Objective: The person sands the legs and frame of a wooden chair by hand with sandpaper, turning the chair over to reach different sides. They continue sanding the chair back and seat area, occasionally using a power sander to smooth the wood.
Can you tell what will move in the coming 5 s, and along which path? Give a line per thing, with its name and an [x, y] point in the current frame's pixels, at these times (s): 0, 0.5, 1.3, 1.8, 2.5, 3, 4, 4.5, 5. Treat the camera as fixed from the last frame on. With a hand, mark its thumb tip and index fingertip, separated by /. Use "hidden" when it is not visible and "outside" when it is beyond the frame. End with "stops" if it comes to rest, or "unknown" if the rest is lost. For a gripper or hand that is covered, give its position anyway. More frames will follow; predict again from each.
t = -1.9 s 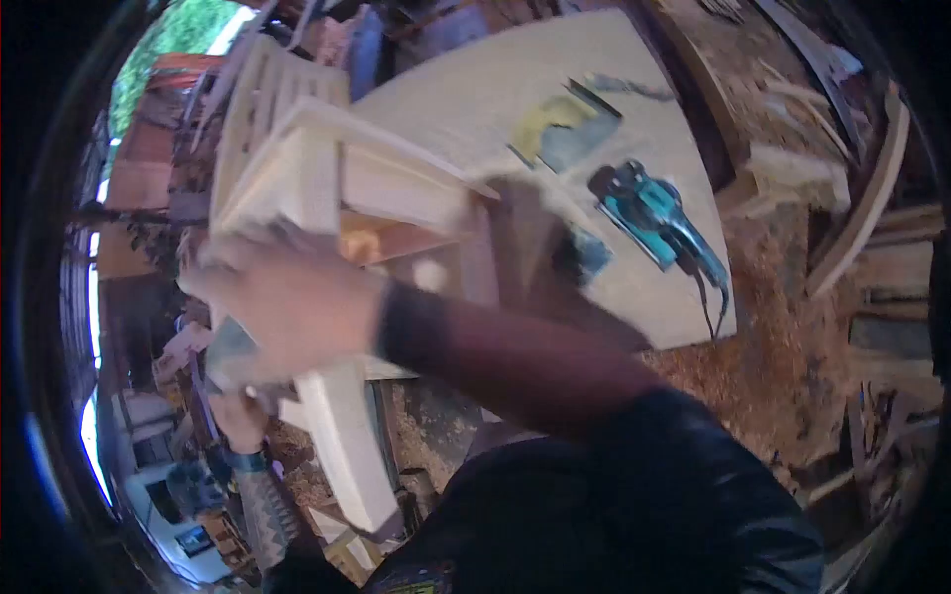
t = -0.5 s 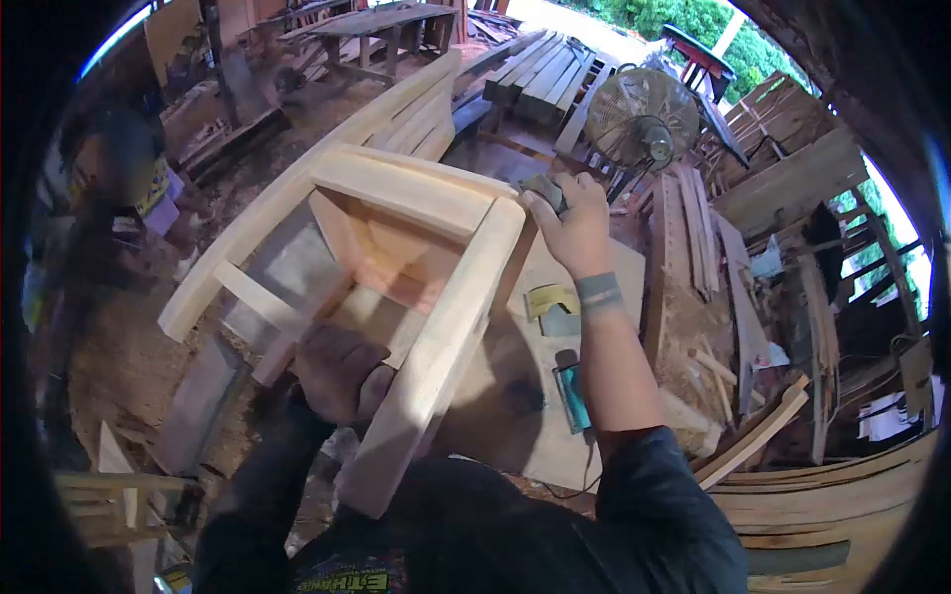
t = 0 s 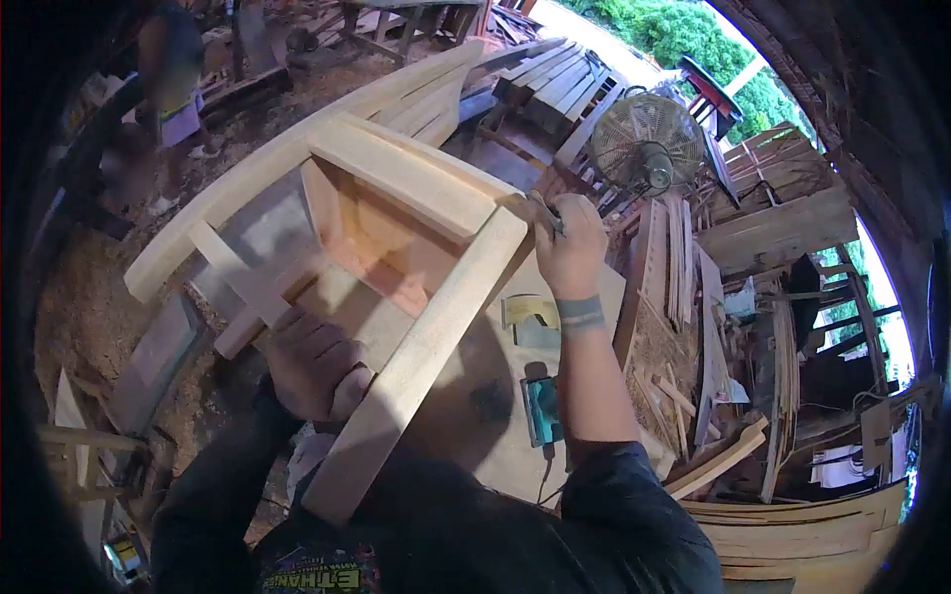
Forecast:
unfinished wooden chair: [383, 223] [401, 221] [442, 269] [413, 271] [390, 257] stops
folded gray sandpaper piece: [547, 214] [549, 207] [455, 438] [462, 349] [448, 360] [455, 357] [450, 355] [451, 346] [475, 364]
left hand: [372, 376]/[351, 361] [374, 371]/[358, 363] [378, 369]/[364, 356] [341, 340]/[327, 340] [316, 290]/[293, 291] [315, 291]/[286, 292] [302, 282]/[279, 281] [306, 292]/[281, 288] [306, 290]/[286, 291]
right hand: [542, 221]/[553, 209] [543, 210]/[558, 201] [450, 443]/[457, 438] [455, 367]/[459, 354] [444, 366]/[445, 340] [454, 359]/[443, 338] [448, 361]/[442, 335] [459, 361]/[445, 338] [481, 357]/[480, 359]

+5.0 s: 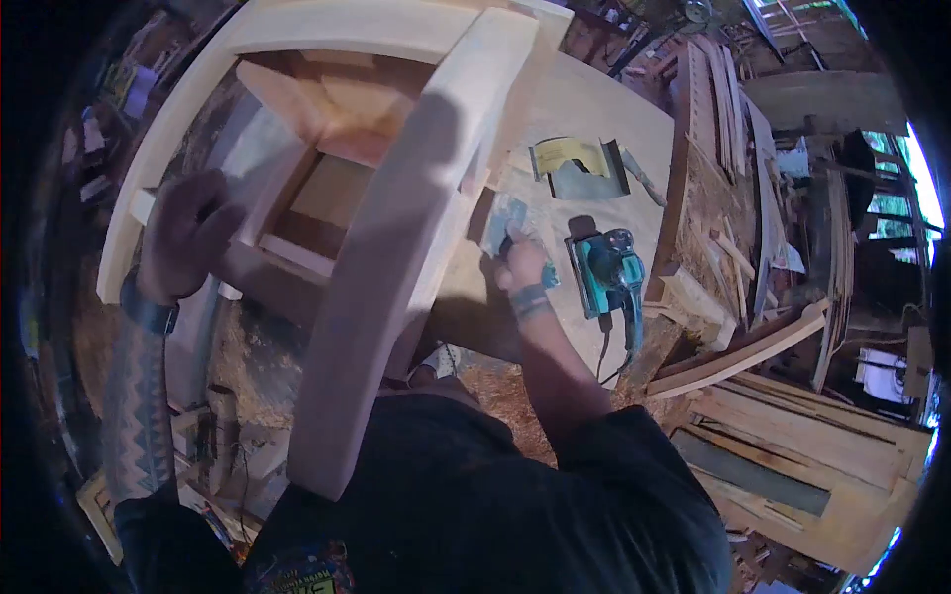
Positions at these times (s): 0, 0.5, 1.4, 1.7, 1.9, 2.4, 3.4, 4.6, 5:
folded gray sandpaper piece: [505, 230] [483, 201] [497, 185] [501, 180] [494, 199] [502, 178] [477, 218] [492, 208] [488, 224]
right hand: [510, 220]/[510, 222] [489, 178]/[489, 182] [488, 176]/[493, 186] [488, 174]/[495, 184] [481, 186]/[491, 193] [487, 177]/[493, 187] [484, 198]/[487, 215] [487, 186]/[506, 199] [476, 211]/[494, 224]

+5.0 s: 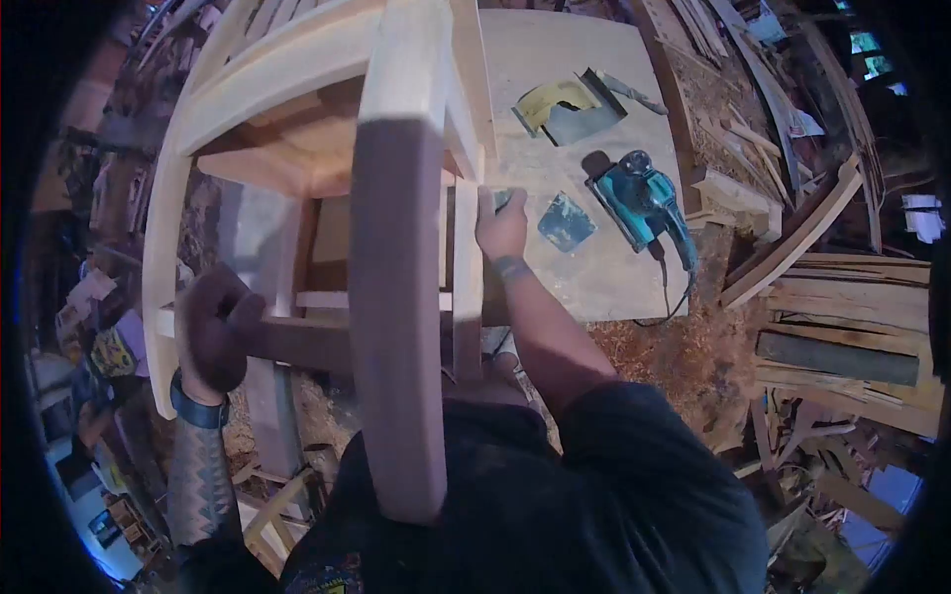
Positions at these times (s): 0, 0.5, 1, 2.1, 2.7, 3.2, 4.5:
unfinished wooden chair: [297, 156] [288, 154] [289, 155] [366, 180] [321, 176] stops
folded gray sandpaper piece: [501, 198] [507, 173] [484, 263] [464, 308] [457, 429] [372, 439] [442, 387]
left hand: [251, 301]/[236, 311] [254, 292]/[235, 304] [250, 288]/[236, 302] [260, 282]/[262, 269] [324, 434]/[323, 430] [372, 426]/[387, 420] [200, 380]/[211, 378]
right hand: [483, 190]/[508, 195] [486, 169]/[501, 174] [473, 257]/[490, 251] [476, 301]/[504, 282] [445, 434]/[465, 405] [365, 457]/[363, 436] [456, 389]/[453, 363]

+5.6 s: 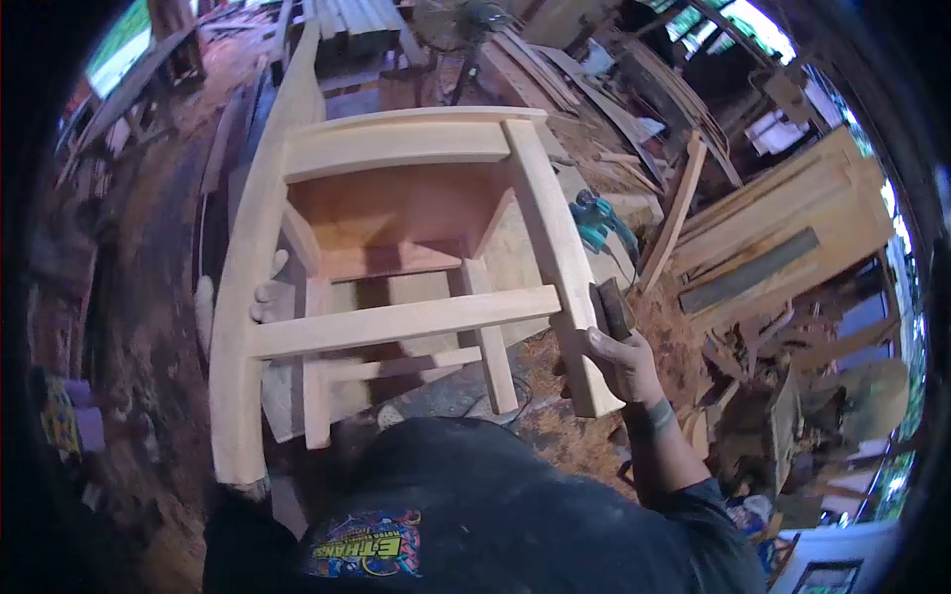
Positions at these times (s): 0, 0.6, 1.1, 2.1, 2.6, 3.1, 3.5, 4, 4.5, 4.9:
unfinished wooden chair: [398, 215] [391, 198] [463, 202] [466, 200] [414, 189] [299, 198] [283, 204] [335, 197] [359, 186] [357, 181]
folded gray sandpaper piece: [611, 309] [619, 310] hidden hidden [640, 328] [545, 313] [515, 299] [519, 288] stops
left hand: [204, 276]/[282, 260] [138, 238]/[207, 186] [339, 116]/[408, 90] [499, 105]/[479, 109] [467, 135]/[431, 87] [271, 141]/[271, 89] [265, 143]/[250, 94] [381, 119]/[355, 82] [458, 124]/[418, 92] [393, 141]/[376, 87]
right hand: [592, 335]/[591, 294] [600, 330]/[591, 289] [679, 325]/[641, 326] [672, 332]/[649, 339] [623, 356]/[620, 325] [527, 342]/[525, 300] [497, 326]/[492, 287] [508, 297]/[502, 274] [504, 326]/[492, 326] [503, 316]/[492, 319]

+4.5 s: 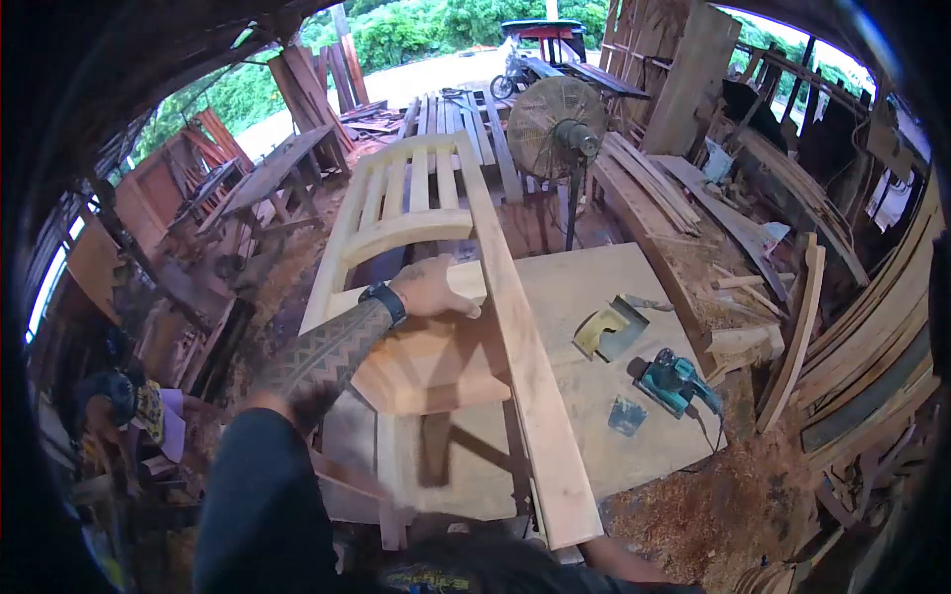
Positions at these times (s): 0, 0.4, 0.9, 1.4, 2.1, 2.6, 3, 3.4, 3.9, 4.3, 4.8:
unfinished wooden chair: [431, 342] [428, 339] [411, 333] [411, 358] [463, 365] [440, 371] stops
folded gray sandpaper piece: [557, 463] [556, 463] [554, 463] [583, 475] [570, 423] [537, 376] [536, 378] [534, 375] [539, 387] [535, 372] [539, 385]
left hand: [475, 314]/[451, 272] [416, 329]/[408, 271] [286, 402]/[299, 402] [300, 457]/[307, 445] [394, 529]/[348, 456] [380, 501]/[323, 452] [370, 501]/[322, 455] [359, 511]/[325, 457] [356, 506]/[317, 458] stops
right hand: [544, 493]/[539, 489] [545, 484]/[540, 483] [546, 469]/[530, 478] [579, 472]/[581, 481] [560, 410]/[560, 409] [530, 372]/[537, 372] stops

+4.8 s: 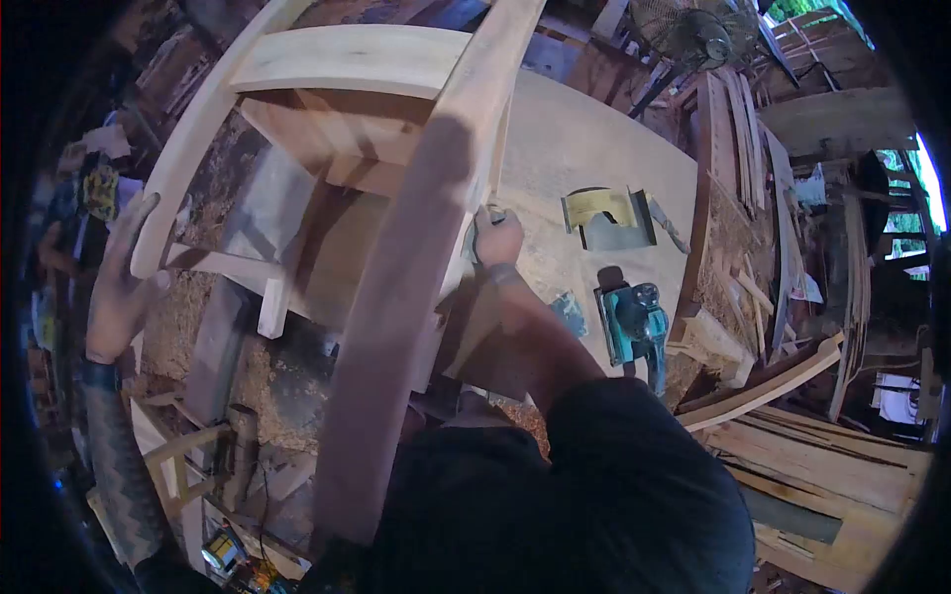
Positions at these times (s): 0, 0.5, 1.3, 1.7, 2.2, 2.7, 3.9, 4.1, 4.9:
unfinished wooden chair: [342, 134] [342, 138] [349, 134] [347, 136] [347, 138] [346, 149] stops
folded gray sandpaper piece: [489, 220] [493, 200] [472, 239] [475, 255] [469, 232] [465, 271] hidden hidden hidden
right hand: [483, 202]/[494, 210] [486, 193]/[496, 203] [477, 243]/[471, 221] [478, 267]/[468, 238] [459, 240]/[457, 236] [457, 293]/[444, 279] [442, 266]/[431, 267] [430, 243]/[421, 242] [448, 283]/[434, 282]

